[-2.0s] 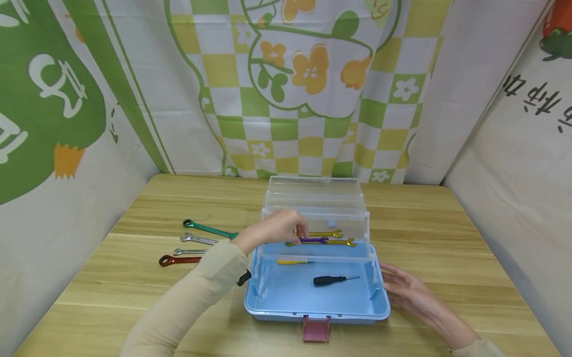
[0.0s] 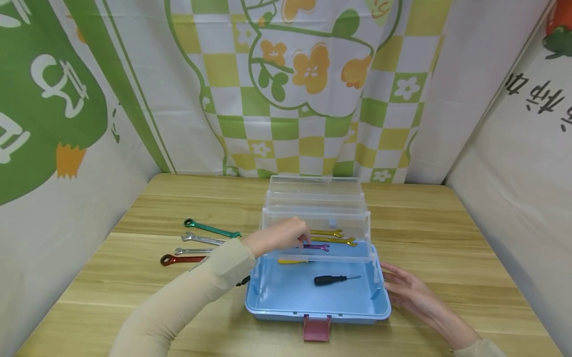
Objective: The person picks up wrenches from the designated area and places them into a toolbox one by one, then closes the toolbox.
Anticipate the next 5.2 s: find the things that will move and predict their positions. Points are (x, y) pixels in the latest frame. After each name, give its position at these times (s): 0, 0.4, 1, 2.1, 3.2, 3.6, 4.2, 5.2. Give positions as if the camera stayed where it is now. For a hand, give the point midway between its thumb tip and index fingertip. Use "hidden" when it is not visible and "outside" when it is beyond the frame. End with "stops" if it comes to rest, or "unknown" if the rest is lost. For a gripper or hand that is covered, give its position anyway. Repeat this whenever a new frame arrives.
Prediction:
left hand: (298, 244) (297, 239) (279, 237) (232, 243) (204, 251) (202, 254) stops

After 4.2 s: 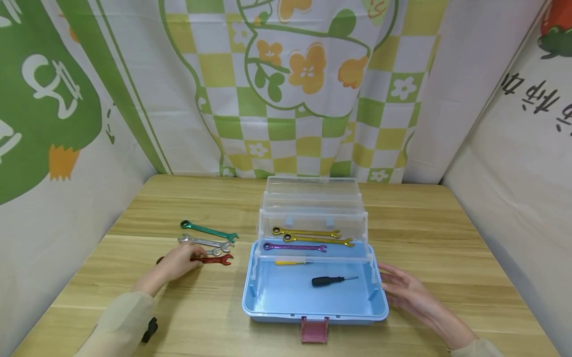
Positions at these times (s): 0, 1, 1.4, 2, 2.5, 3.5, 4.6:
red ratchet wrench: (196, 260) (195, 261) (194, 262) (193, 263) (195, 263) (204, 250) (246, 232)
left hand: (200, 257) (199, 260) (198, 262) (198, 263) (200, 263) (207, 252) (246, 233)

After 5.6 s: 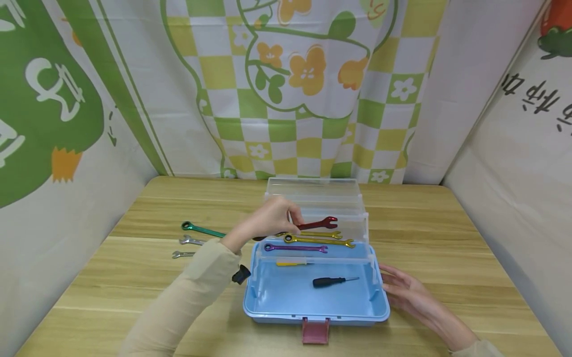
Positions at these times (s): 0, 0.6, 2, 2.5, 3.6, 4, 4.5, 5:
red ratchet wrench: (296, 229) (308, 238) (314, 254) stops
left hand: (293, 230) (306, 239) (313, 253) (312, 252) (311, 252) (311, 253) (304, 240) (275, 232)

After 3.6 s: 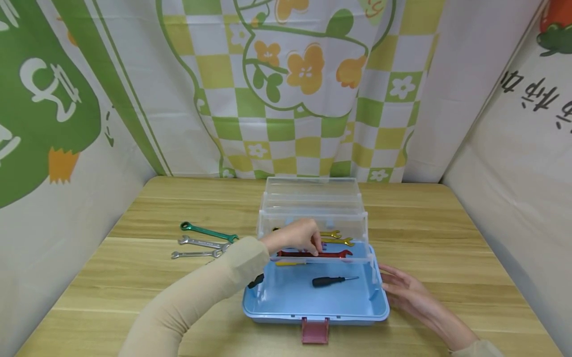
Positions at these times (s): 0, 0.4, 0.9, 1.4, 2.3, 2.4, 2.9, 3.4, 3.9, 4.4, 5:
left hand: (310, 252) (310, 253) (303, 240) (273, 232) (225, 242) (221, 243) (207, 248) (199, 251) stops

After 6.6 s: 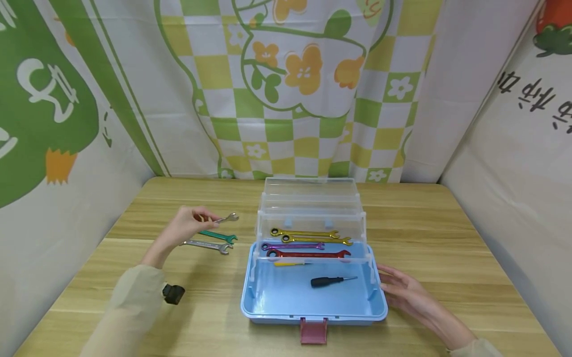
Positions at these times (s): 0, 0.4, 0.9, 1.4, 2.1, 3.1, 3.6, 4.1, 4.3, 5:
small silver wrench: (214, 221) (233, 208) (259, 199) (282, 197) (297, 205) (298, 210) stops
left hand: (214, 222) (232, 210) (258, 199) (280, 196) (295, 204) (297, 208) (297, 209) (292, 201) (286, 199) (254, 209)

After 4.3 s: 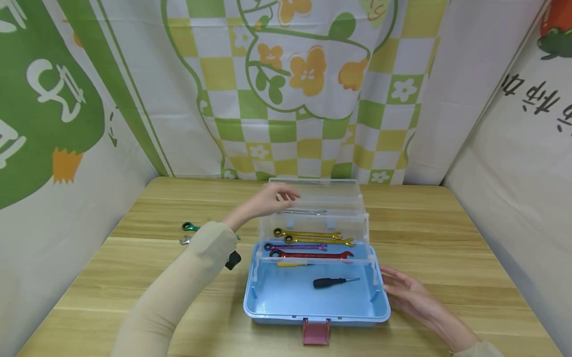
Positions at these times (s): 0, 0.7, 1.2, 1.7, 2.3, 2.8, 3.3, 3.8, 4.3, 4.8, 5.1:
larger silver wrench: (188, 241) (188, 241) (188, 241) (188, 241) (188, 241) (188, 241) (188, 241) (207, 244) stops
left hand: (289, 200) (258, 209) (231, 217) (212, 227) (202, 238) (203, 240) (207, 242) (208, 244) (207, 244) (204, 245) (203, 247)

